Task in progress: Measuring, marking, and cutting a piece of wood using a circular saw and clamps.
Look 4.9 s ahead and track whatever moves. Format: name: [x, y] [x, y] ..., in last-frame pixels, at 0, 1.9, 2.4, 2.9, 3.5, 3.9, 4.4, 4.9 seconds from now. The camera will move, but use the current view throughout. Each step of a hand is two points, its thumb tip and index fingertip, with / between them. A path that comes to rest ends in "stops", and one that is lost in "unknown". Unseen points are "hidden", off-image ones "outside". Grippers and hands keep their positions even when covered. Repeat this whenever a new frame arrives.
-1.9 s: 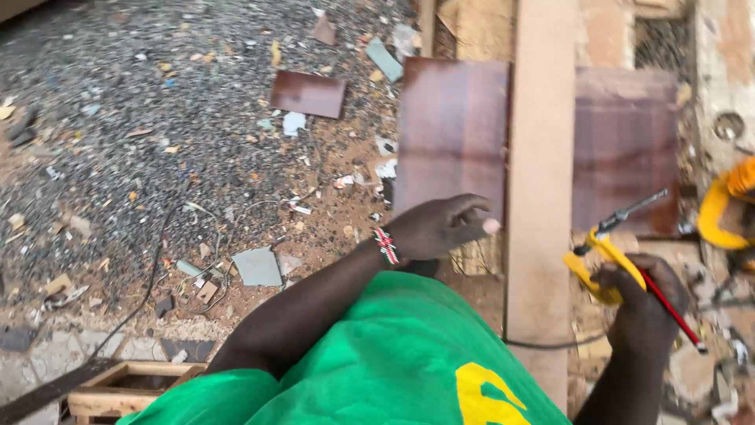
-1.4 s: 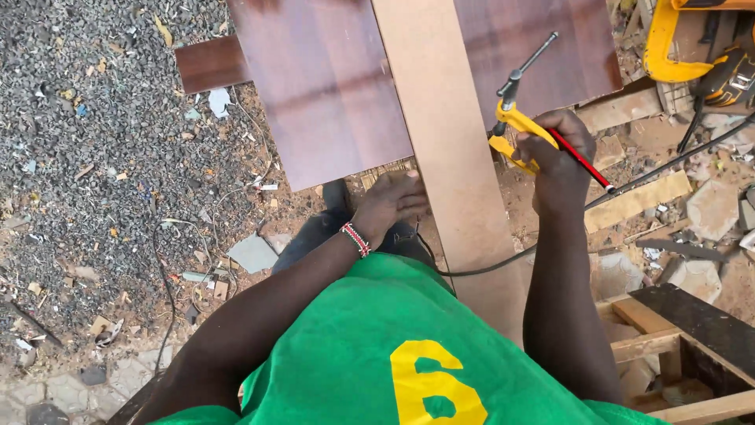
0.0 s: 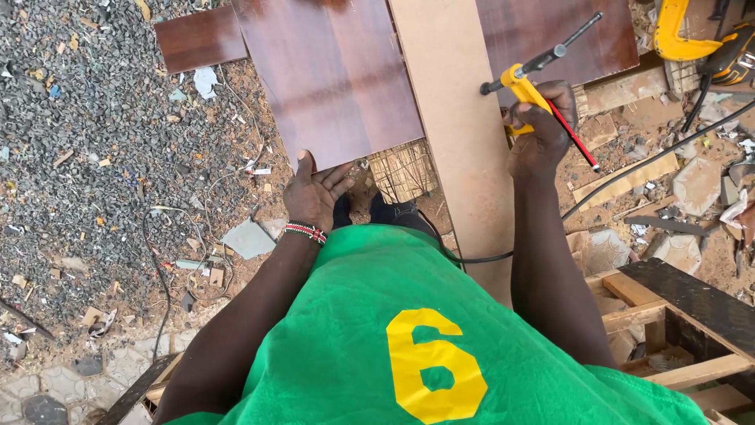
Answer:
yellow C-clamp: [525, 92] hidden hidden hidden [523, 122] stops
red and black pencil: [573, 137] [585, 133] [582, 128] stops
left hand: [306, 154]/[317, 168] [594, 108]/[596, 30] [575, 90]/[578, 32] [595, 104]/[595, 51] [529, 80]/[524, 25] [596, 100]/[590, 53] [585, 92]/[576, 34] [533, 62]/[531, 20]
right hand: [520, 109]/[532, 104] [534, 92]/[518, 98] [533, 85]/[530, 65] [536, 88]/[524, 109] [533, 85]/[516, 102] [522, 87]/[513, 103] [532, 85]/[526, 102] [528, 85]/[518, 102]

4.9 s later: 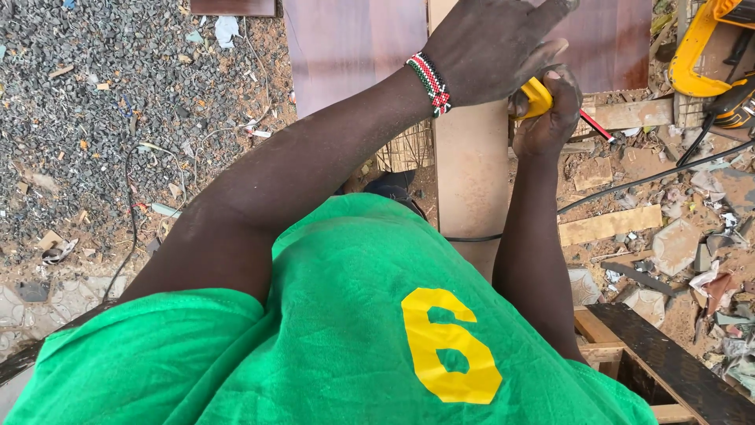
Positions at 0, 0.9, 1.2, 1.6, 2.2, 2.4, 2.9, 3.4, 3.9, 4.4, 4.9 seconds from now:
yellow C-clamp: [537, 96] [540, 105] [541, 103] [541, 100] [542, 96] [532, 82] [524, 91] [518, 99] stops
red and black pencil: [596, 126] [597, 119] [605, 122] [599, 117] [596, 113] [590, 114] [593, 91] outside outside stops
long light-brown plank: [472, 136] [472, 136] [472, 136] [472, 136] [472, 136] [472, 136] [472, 136] [472, 136] outside stops
large glossy dark-brown panel: [466, 35] [466, 35] [466, 35] [466, 35] [466, 35] [466, 35] [466, 35] [466, 11] [466, 1] [469, 13] [468, 9]
left hand: [562, 44]/outside [560, 55]/outside [586, 81]/[580, 86] [562, 135]/[545, 127] [520, 138]/[507, 131] [496, 147]/[515, 137] outside outside outside outside outside
right hand: [550, 74]/[537, 91] [551, 86]/[544, 71] [549, 72]/[540, 67] [537, 59]/[527, 73] [559, 74]/[537, 89] [554, 72]/[533, 84] [533, 87]/[526, 86] outside outside outside outside

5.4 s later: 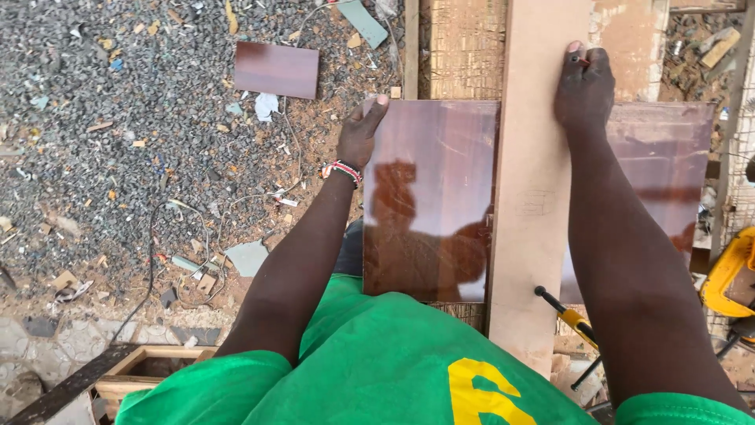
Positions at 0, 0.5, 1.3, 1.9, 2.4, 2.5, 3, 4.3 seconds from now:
yellow C-clamp: [721, 277] [721, 277] [721, 277] [721, 277] [717, 261] [713, 242] [705, 244] [636, 228]
red and black pencil: [577, 60] [592, 163] outside outside [677, 255] [664, 250] [665, 263] [710, 258]
long light-brown plank: [534, 177] [533, 156] [499, 168] [494, 110] stops
left hand: [384, 99]/[389, 112] [370, 94]/[346, 74] [538, 284]/[553, 272] [434, 275]/[441, 261] [291, 210]/[297, 202] [286, 192]/[291, 185] [309, 164]/[315, 163] outside
right hand: [578, 42]/[579, 74] [588, 154]/[625, 132] outside outside [686, 261]/[715, 265] [690, 258]/[735, 256] [686, 261]/[723, 261] [684, 234]/[694, 227]

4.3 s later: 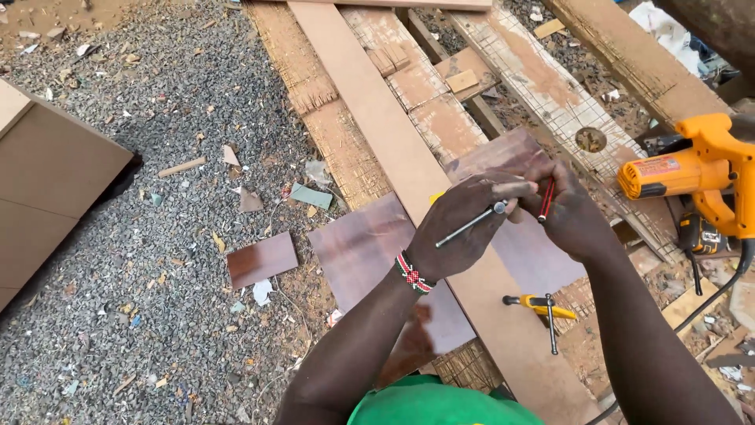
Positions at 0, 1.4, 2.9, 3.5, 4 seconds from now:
yellow C-clamp: [472, 207] [462, 136] [450, 138] [464, 152] [464, 154]
red and black pencil: [546, 201] [543, 159] [450, 114] [462, 120] [463, 127]
left hand: [516, 202]/[536, 188] [424, 191]/[422, 190] [356, 198]/[357, 213] [356, 201]/[356, 215] [359, 204]/[358, 215]
right hand: [518, 197]/[526, 190] [472, 154]/[468, 154] [467, 143]/[457, 134] [459, 148]/[475, 160] [457, 147]/[473, 158]

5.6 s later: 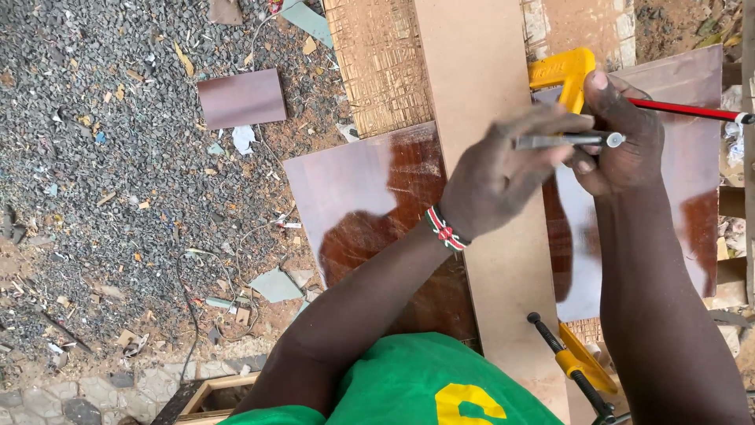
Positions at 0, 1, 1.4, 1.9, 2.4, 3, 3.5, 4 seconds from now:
yellow C-clamp: [571, 80] [622, 75] [583, 84] [568, 136] [545, 170] [526, 150] [551, 109] [553, 154]
red and black pencil: [684, 110] [677, 109] [678, 98] [655, 105] [699, 220] [639, 310] [671, 333] [718, 367]
left hand: [569, 154]/[569, 113] [669, 172]/[639, 82] [632, 192]/[601, 172] [543, 84]/[580, 80] [655, 21]/[664, 60] [667, 54]/[619, 39] [700, 88]/outside outside/[707, 415]
right hand: [597, 75]/[593, 111] [591, 70]/[573, 107] [587, 63]/[578, 94] [615, 90]/[603, 99] [627, 183]/[596, 173] [610, 281]/[595, 269] [665, 266]/[650, 238] [630, 325]/[637, 312]

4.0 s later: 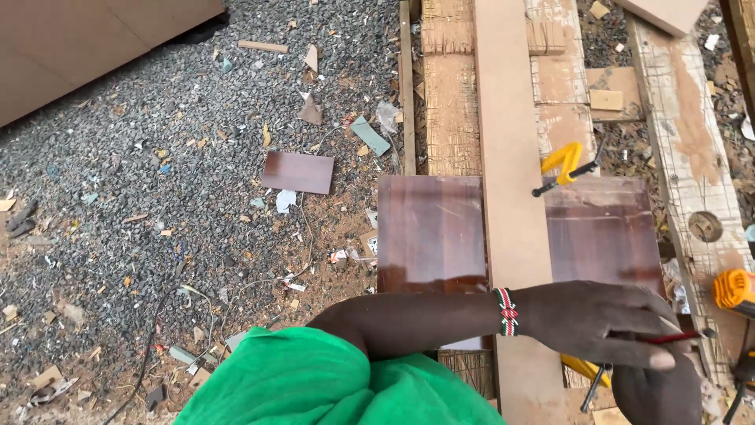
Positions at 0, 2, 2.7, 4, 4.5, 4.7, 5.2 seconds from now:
red and black pencil: [677, 338] [439, 288] [436, 322] [457, 314] outside outside [499, 367]
orange circular saw: [737, 292] outside outside [433, 421] outside outside [434, 419]
left hand: [647, 353]/[672, 342] [443, 300]/[439, 296] [423, 345]/[435, 320] [457, 336]/[470, 321] outside outside [471, 400]/[514, 383]
right hand: [615, 338]/[619, 334] outside outside outside outside stops

